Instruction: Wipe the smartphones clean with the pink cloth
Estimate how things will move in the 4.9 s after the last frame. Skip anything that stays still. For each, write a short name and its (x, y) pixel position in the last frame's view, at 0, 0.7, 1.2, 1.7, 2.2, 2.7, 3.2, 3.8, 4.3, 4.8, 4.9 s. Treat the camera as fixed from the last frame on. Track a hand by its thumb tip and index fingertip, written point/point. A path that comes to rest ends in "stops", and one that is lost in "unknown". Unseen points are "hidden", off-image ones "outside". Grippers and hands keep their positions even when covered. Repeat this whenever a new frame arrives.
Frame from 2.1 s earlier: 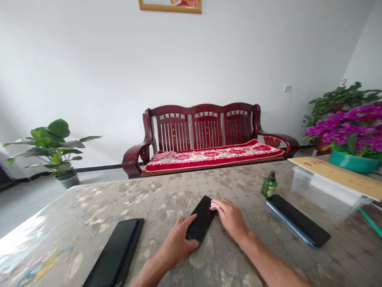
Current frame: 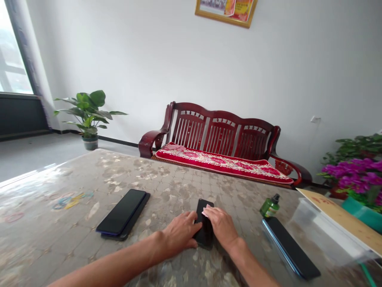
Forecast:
small pink cloth: (206, 210) (203, 202) (201, 200) (204, 208) (206, 215) (208, 214) (208, 207) (202, 202) (201, 204) (201, 212) (200, 206)
right hand: (211, 215)/(201, 212) (208, 210)/(199, 203) (206, 207)/(198, 203) (210, 214)/(200, 209) (215, 221)/(202, 215) (217, 222)/(204, 215) (215, 214)/(204, 209) (209, 210)/(199, 205) (206, 210)/(198, 206) (207, 218)/(197, 214) (206, 212)/(197, 209)

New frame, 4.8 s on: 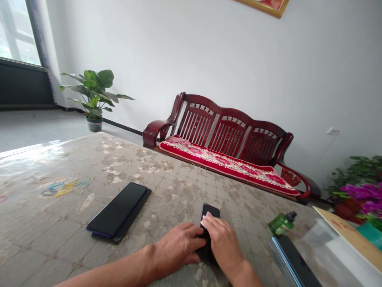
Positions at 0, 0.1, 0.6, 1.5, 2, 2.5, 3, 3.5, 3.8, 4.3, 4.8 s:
black smartphone: (208, 234) (208, 233) (209, 233) (209, 234) (209, 230) (203, 226) (202, 220) stops
small pink cloth: (205, 219) (205, 211) (207, 221) (212, 212) (209, 217) (203, 211) (204, 204) (202, 207) (201, 206) (201, 201) (202, 200)
left hand: (203, 265)/(206, 251) (203, 265)/(206, 251) (202, 265)/(207, 250) (201, 263)/(205, 249) (199, 255)/(206, 248) (193, 251)/(202, 243) (190, 241)/(199, 233) stops
right hand: (212, 227)/(200, 220) (211, 220)/(201, 214) (214, 231)/(202, 223) (218, 220)/(208, 213) (217, 226)/(204, 219) (210, 221)/(198, 214) (209, 213)/(199, 206) (207, 215)/(197, 208) (204, 213)/(195, 209) (204, 207)/(196, 203) (203, 207)/(197, 204)

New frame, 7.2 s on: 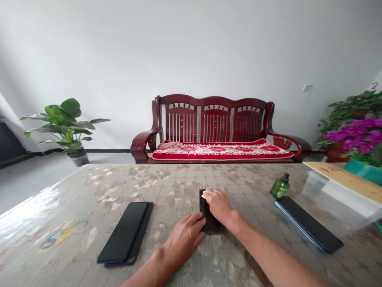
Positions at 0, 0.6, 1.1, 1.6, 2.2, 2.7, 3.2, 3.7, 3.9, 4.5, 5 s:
small pink cloth: (205, 194) (211, 196) (210, 203) (212, 203) (208, 213) (204, 209) (206, 195) (208, 206) (206, 196) (206, 201) (205, 203)
right hand: (208, 198)/(203, 197) (216, 195)/(209, 192) (214, 201)/(208, 204) (219, 205)/(211, 206) (214, 215)/(209, 218) (210, 215)/(205, 214) (211, 201)/(205, 200) (214, 211)/(206, 208) (212, 201)/(205, 199) (211, 205)/(204, 203) (212, 208)/(204, 206)

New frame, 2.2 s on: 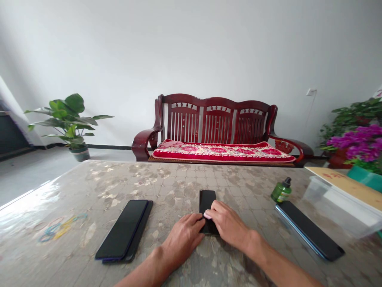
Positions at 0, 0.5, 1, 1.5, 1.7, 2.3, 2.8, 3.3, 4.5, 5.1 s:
small pink cloth: (208, 214) (204, 210) (205, 196) (207, 207) (206, 197) (206, 202) (205, 204) (206, 196) (206, 198) (204, 201)
right hand: (214, 216)/(208, 219) (210, 216)/(204, 215) (211, 202)/(204, 201) (213, 212)/(206, 209) (212, 202)/(205, 200) (211, 206)/(204, 204) (211, 209)/(204, 207) (211, 202)/(205, 201) (211, 203)/(205, 202) (210, 205)/(203, 203)

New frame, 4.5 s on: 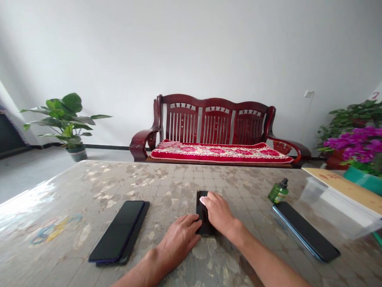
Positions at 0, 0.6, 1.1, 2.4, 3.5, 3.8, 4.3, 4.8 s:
small pink cloth: (203, 199) (202, 202) (201, 209) (201, 205) (204, 200) (200, 209) (200, 209) (204, 198)
left hand: (196, 235)/(204, 227) (197, 236)/(204, 227) (196, 235)/(204, 228) (197, 235)/(205, 227) (196, 235)/(204, 226) (196, 236)/(205, 228) (196, 235)/(205, 227) (196, 227)/(201, 211)
right hand: (208, 204)/(202, 203) (207, 206)/(200, 204) (207, 214)/(199, 213) (206, 210)/(199, 209) (209, 205)/(202, 203) (207, 213)/(198, 211) (207, 211)/(199, 211) (207, 200)/(202, 198)

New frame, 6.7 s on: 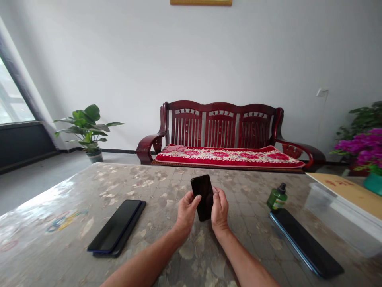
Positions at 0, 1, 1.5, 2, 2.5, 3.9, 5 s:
black smartphone: (204, 197) (191, 212) (189, 210) (191, 210) (190, 207) stops
small pink cloth: (215, 191) (193, 200) (192, 198) (194, 200) (191, 199) (193, 199) (199, 197)
left hand: (203, 195)/(202, 194) (186, 209)/(185, 209) (183, 210)/(183, 209) (184, 211)/(186, 211) (182, 208)/(184, 208) stops
right hand: (217, 192)/(212, 188) (201, 206)/(193, 197) (198, 206)/(192, 198) (197, 204)/(192, 199) (194, 205)/(189, 199) (196, 204)/(190, 196) (203, 202)/(197, 197)

